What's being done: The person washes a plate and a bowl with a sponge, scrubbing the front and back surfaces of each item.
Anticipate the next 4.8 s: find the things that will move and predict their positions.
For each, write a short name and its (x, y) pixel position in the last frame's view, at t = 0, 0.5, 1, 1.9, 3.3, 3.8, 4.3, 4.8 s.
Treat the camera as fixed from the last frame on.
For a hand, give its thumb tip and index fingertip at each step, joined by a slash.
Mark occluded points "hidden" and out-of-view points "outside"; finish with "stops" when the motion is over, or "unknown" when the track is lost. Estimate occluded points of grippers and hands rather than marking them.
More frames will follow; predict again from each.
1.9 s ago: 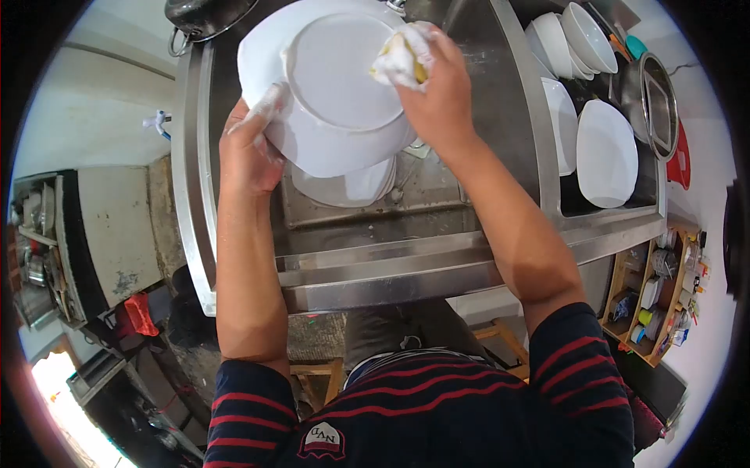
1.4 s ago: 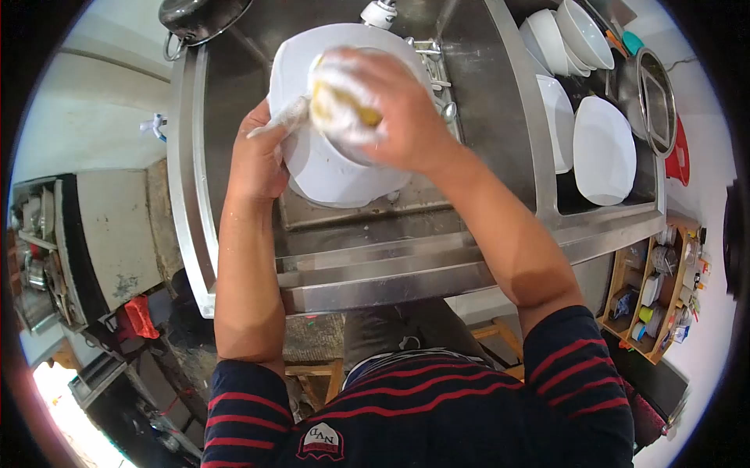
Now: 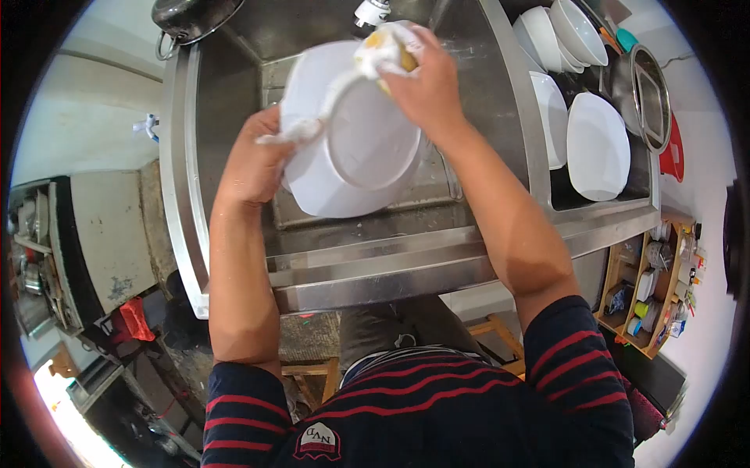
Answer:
yellow soapy sponge: (388, 54) (390, 58) (412, 65) (371, 163) (402, 72) hidden hidden hidden
white square plate: (355, 129) (358, 142) (289, 103) (252, 131) (331, 148) (321, 184) stops
white square shallow bowl: (599, 146) (599, 146) (599, 146) (599, 146) (599, 146) (599, 146) (599, 150) (632, 131)
left hand: (314, 121)/(320, 103) (324, 141)/(330, 122) (284, 130)/(283, 113) (246, 113)/(240, 104) (369, 171)/(361, 145) (523, 81)/(502, 71) (574, 129)/(556, 123) (604, 90)/(587, 71)
right hand: (380, 62)/(389, 31) (375, 71)/(385, 37) (403, 63)/(426, 54) (360, 161)/(366, 141) (398, 73)/(410, 51) (389, 103)/(392, 92) (393, 136)/(394, 128) (392, 140)/(389, 126)

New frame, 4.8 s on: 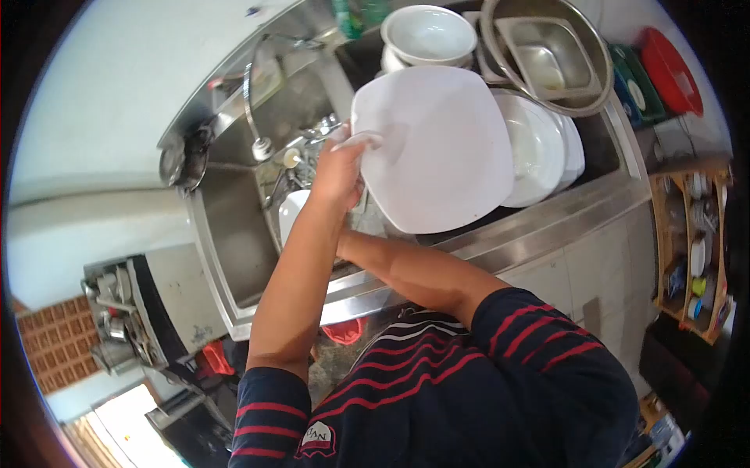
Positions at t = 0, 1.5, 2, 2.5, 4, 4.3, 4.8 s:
yellow soapy sponge: hidden (271, 209) (268, 209) (257, 245) (268, 226) (302, 157) (284, 191)
white square shallow bowl: (431, 149) (276, 224) (282, 238) (262, 222) (277, 235) (274, 235) (271, 239)
left hand: (372, 137)/(372, 118) (246, 213)/(254, 205) (255, 220)/(262, 208) (230, 212)/(239, 203) (245, 214)/(256, 211) (242, 216)/(254, 213) (248, 221)/(257, 212)
right hand: (298, 229)/(300, 218) (269, 214)/(267, 193) (264, 211)/(264, 191) (262, 254)/(248, 238) (267, 227)/(264, 208) (294, 160)/(301, 143) (280, 194)/(286, 173)

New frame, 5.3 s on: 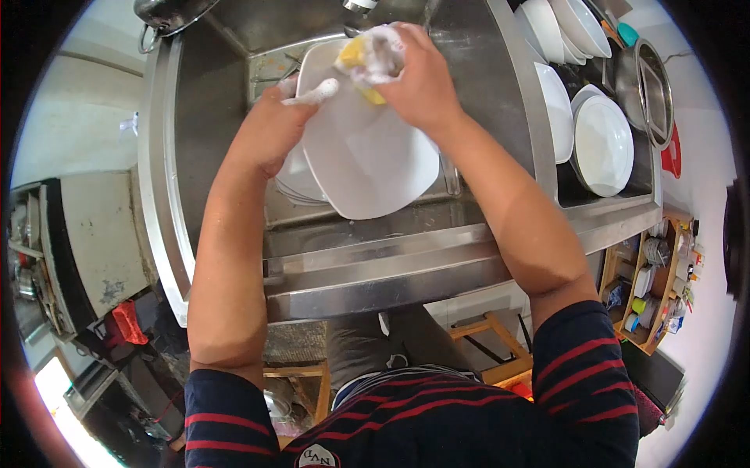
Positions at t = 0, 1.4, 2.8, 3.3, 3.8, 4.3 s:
yellow soapy sponge: (368, 63) (396, 79) (346, 76) (390, 58) (329, 97) (378, 123)
white square shallow bowl: (367, 131) (314, 95) (358, 124) (364, 115) (363, 119) (314, 96)
left hand: (336, 87)/(334, 84) (236, 61)/(244, 70) (307, 63)/(311, 67) (298, 59)/(306, 65) (301, 56)/(311, 68) (236, 53)/(259, 58)
right hand: (365, 67)/(381, 30) (399, 83)/(401, 52) (347, 84)/(353, 46) (389, 63)/(405, 32) (324, 109)/(329, 66) (400, 145)/(360, 101)

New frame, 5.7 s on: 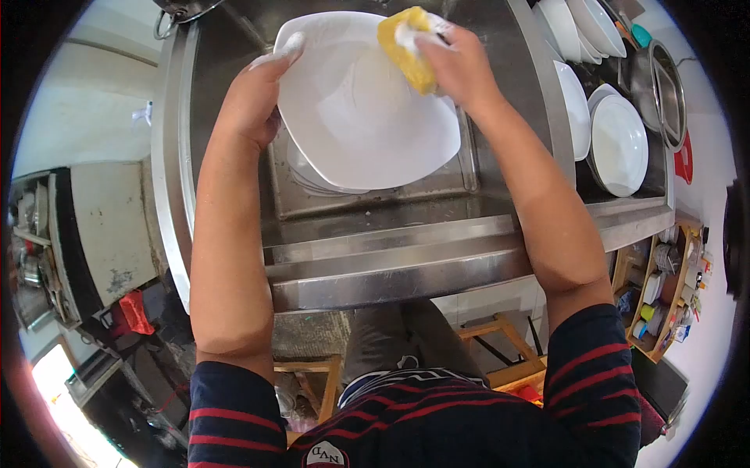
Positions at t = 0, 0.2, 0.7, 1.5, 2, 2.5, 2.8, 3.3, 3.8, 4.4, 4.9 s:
yellow soapy sponge: (410, 47) (399, 55) (412, 55) (371, 115) (352, 95) (426, 97) (359, 126) (462, 37) (509, 3) (417, 26) (406, 52)
white square shallow bowl: (367, 101) (363, 100) (385, 110) (347, 87) (379, 122) (348, 94) (333, 82) (364, 57) (386, 56) (394, 91) (339, 47)
left hand: (298, 43)/(307, 53) (298, 42)/(306, 54) (339, 45)/(342, 58) (272, 36)/(285, 45) (317, 46)/(330, 58) (278, 41)/(288, 52) (257, 49)/(264, 54) (254, 25)/(284, 34) (327, 56)/(330, 31) (379, 89)/(377, 70) (274, 38)/(278, 25)
right hand: (424, 32)/(415, 30) (405, 47)/(405, 43) (402, 52)/(430, 33) (381, 133)/(364, 92) (358, 104)/(356, 59) (432, 102)/(422, 66) (368, 146)/(346, 95) (436, 53)/(427, 21) outside (403, 37)/outside (395, 74)/(392, 27)

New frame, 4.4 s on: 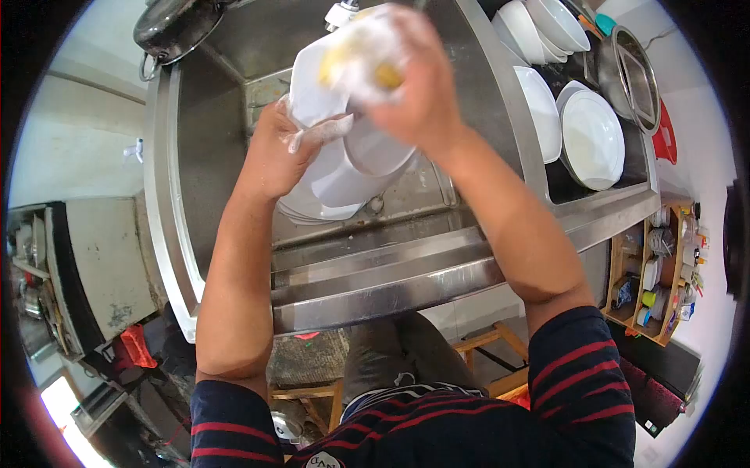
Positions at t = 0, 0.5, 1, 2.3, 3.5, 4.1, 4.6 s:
yellow soapy sponge: (363, 62) (360, 85) (319, 131) (341, 83) (373, 65) (409, 49) (309, 115)
white square shallow bowl: (355, 123) (303, 86) (297, 81) (378, 168) (296, 89) (347, 113) (368, 125)
left hand: (340, 123)/(338, 105) (244, 84)/(248, 69) (232, 79)/(240, 70) (326, 117)/(339, 107) (215, 85)/(229, 78) (287, 121)/(297, 102) (325, 138)/(326, 118)
right hand: (352, 74)/(366, 24) (353, 107)/(344, 64) (322, 154)/(304, 119) (343, 97)/(334, 54) (363, 80)/(367, 42) (406, 45)/(414, 38) (319, 131)/(303, 89)

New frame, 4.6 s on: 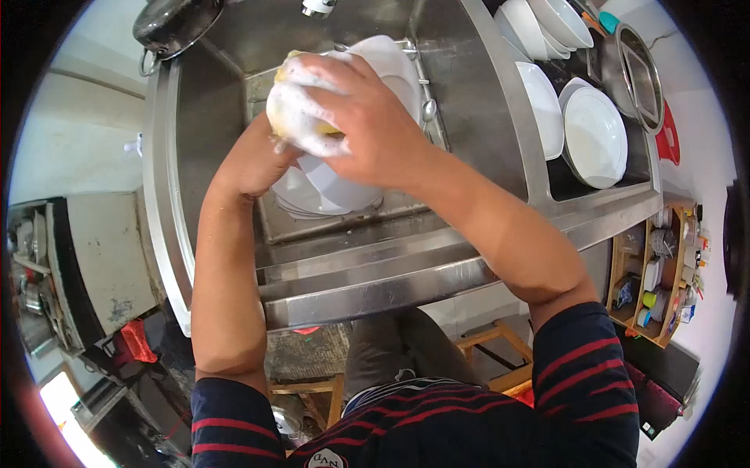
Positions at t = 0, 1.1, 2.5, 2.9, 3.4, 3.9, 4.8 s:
yellow soapy sponge: (305, 108) (349, 67) (378, 59) (380, 57) (395, 45) (500, 3) (652, 197)
white square shallow bowl: (363, 117) (281, 62) (277, 145) (333, 157) (334, 155) (407, 135) (407, 135)
left hand: (321, 131)/(323, 111) (207, 74)/(212, 61) (259, 130)/(261, 117) (339, 179)/(340, 170) (351, 193)/(345, 179) (475, 115)/(467, 108) (562, 103)/(551, 88)
right hand: (316, 124)/(299, 81) (350, 77)/(369, 41) (370, 66)/(381, 36) (372, 69)/(381, 36) (382, 60)/(394, 26) (504, 3)/outside (664, 199)/(657, 187)

